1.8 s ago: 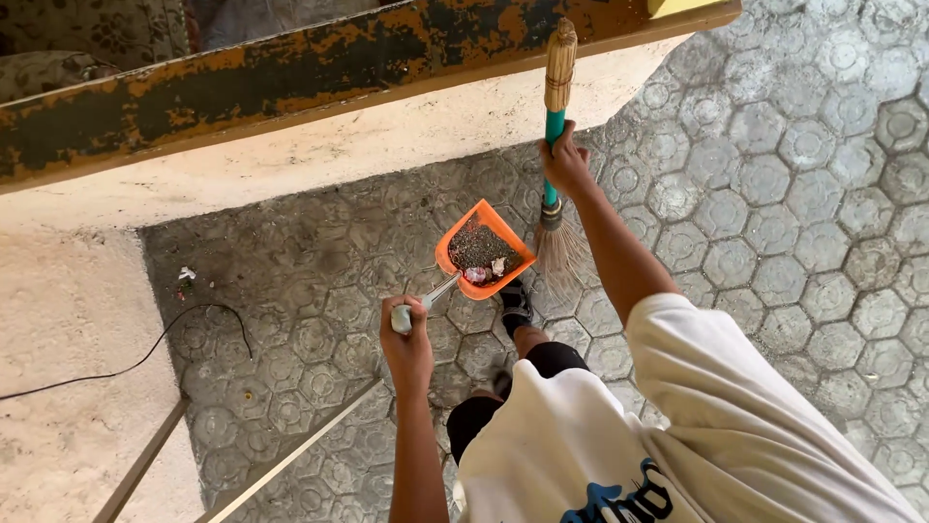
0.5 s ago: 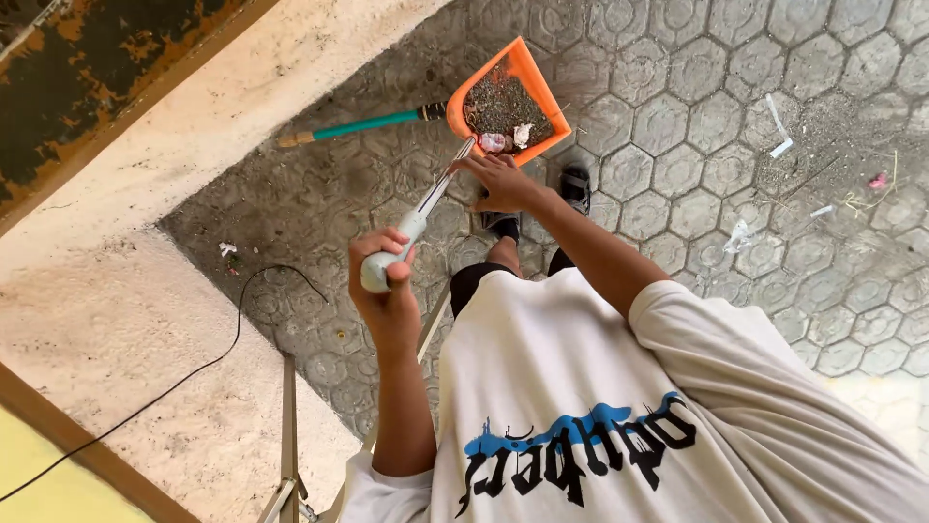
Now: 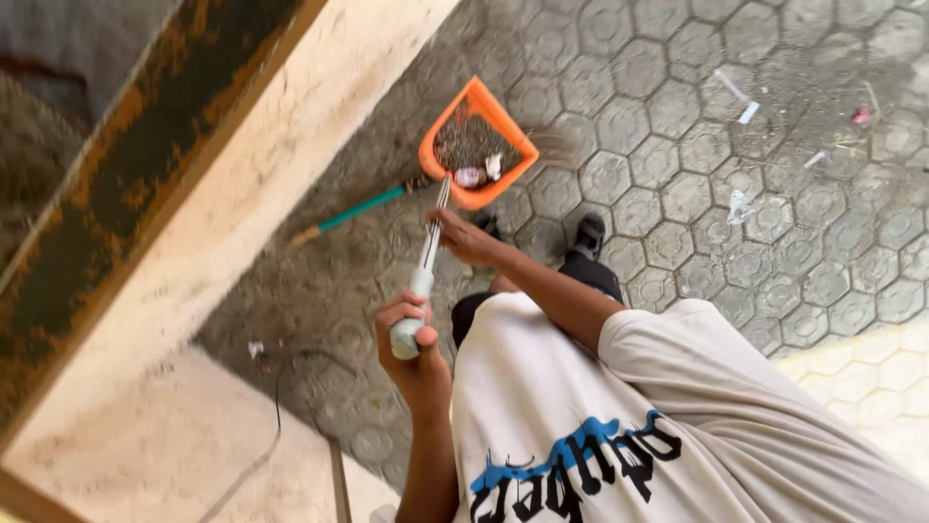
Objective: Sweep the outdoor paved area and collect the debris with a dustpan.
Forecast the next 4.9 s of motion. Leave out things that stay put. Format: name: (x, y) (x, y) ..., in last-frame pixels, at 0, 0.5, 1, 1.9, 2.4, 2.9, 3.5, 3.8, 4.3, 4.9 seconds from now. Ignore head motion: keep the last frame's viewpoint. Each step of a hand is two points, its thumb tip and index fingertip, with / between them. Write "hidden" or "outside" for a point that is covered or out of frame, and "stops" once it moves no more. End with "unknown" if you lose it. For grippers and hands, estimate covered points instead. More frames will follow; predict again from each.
orange long-handled dustpan: (475, 148) (765, 240) (915, 327) outside outside outside outside outside outside outside
left hand: (432, 327)/(417, 314) (732, 364)/(726, 324) (810, 353)/(803, 344) outside outside outside outside outside outside outside
right hand: (436, 238)/(425, 218) (622, 225)/(633, 232) (813, 339)/(822, 344) outside outside outside outside outside outside outside

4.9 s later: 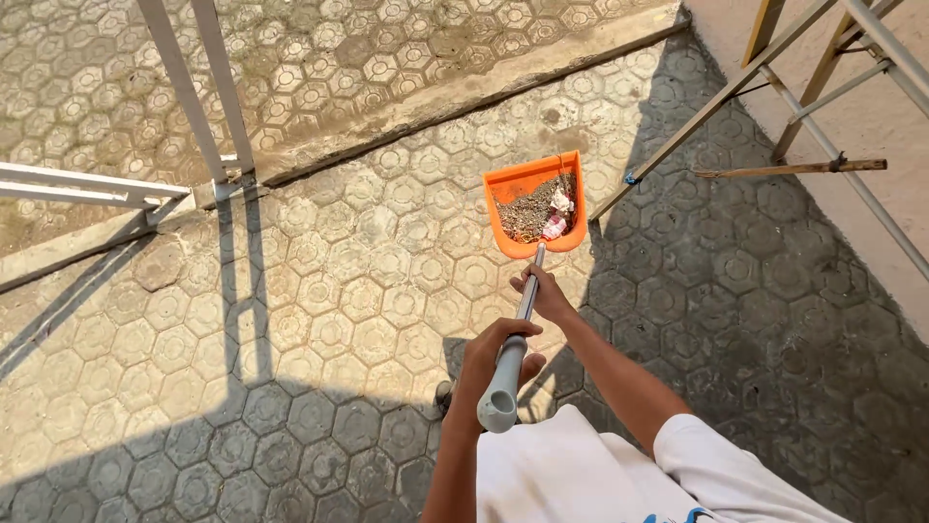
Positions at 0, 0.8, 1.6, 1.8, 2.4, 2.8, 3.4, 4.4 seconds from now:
orange long-handled dustpan: (537, 206) outside outside outside outside outside outside outside
left hand: (543, 354)/(529, 333) outside outside outside outside outside outside outside
right hand: (526, 270)/(525, 280) (567, 12)/(565, 20) outside outside outside outside outside outside

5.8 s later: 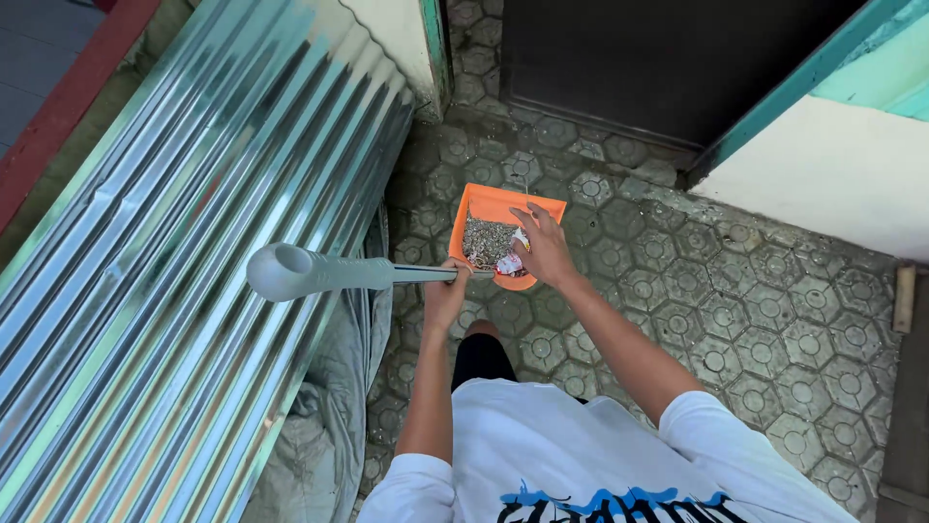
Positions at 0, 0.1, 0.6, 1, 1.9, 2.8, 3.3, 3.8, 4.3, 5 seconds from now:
orange long-handled dustpan: (502, 240) (495, 190) (479, 4) outside outside outside outside outside outside outside
dark brown metal door: (653, 65) (653, 65) outside outside outside outside outside outside hidden hidden
left hand: (466, 271)/(470, 277) (463, 218)/(465, 223) (466, 39)/(466, 47) outside outside outside outside outside outside outside
right hand: (514, 243)/(514, 209) (512, 185)/(513, 150) outside outside outside outside outside outside outside outside

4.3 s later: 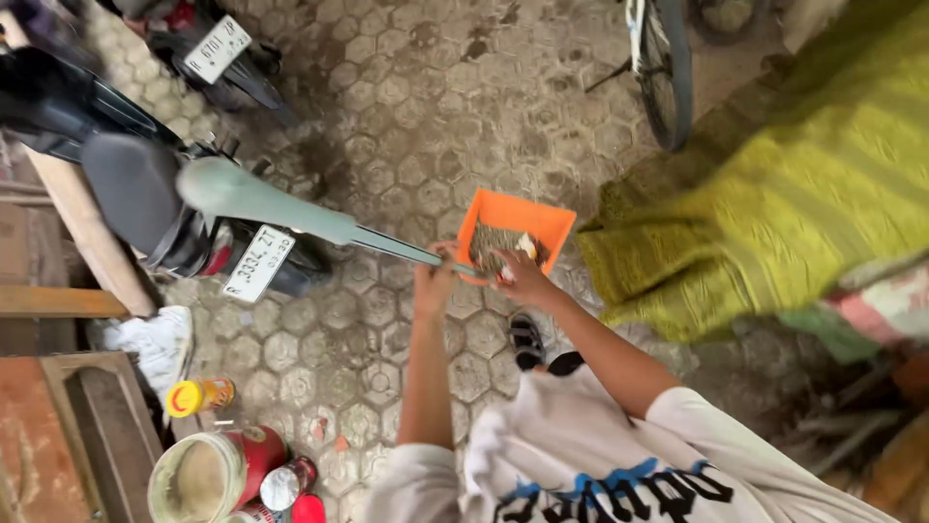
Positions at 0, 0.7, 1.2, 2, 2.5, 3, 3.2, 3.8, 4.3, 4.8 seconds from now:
orange long-handled dustpan: (511, 240) (399, 6) outside outside outside outside outside outside outside outside
left hand: (454, 251)/(455, 248) (378, 7)/(382, 12) outside outside outside outside outside outside outside outside
right hand: (493, 287)/(491, 249) (399, 29)/outside outside outside outside outside outside outside outside outside

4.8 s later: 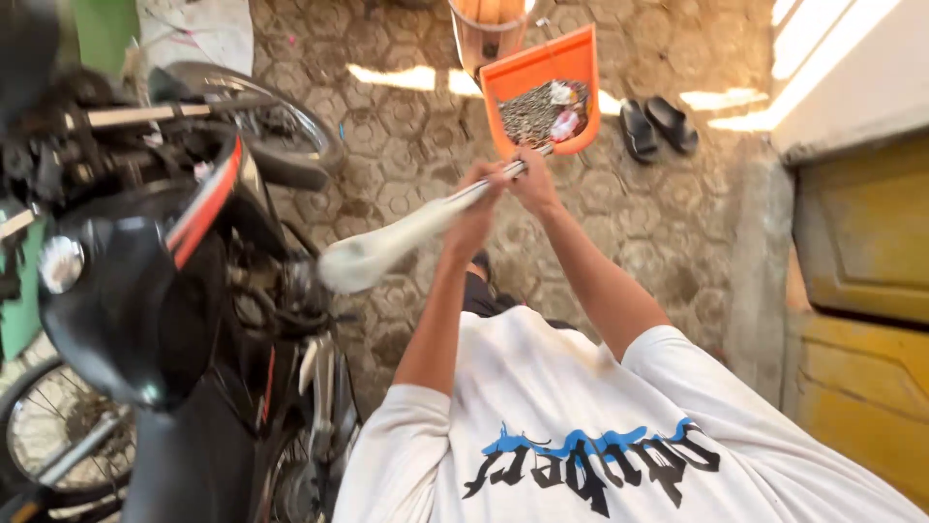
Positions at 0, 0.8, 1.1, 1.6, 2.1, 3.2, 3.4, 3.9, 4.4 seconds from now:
orange long-handled dustpan: (543, 99) outside outside outside outside outside outside outside outside
left hand: (503, 179)/(506, 181) outside outside outside outside outside outside outside outside
right hand: (502, 172)/(509, 166) outside outside outside outside outside outside outside outside

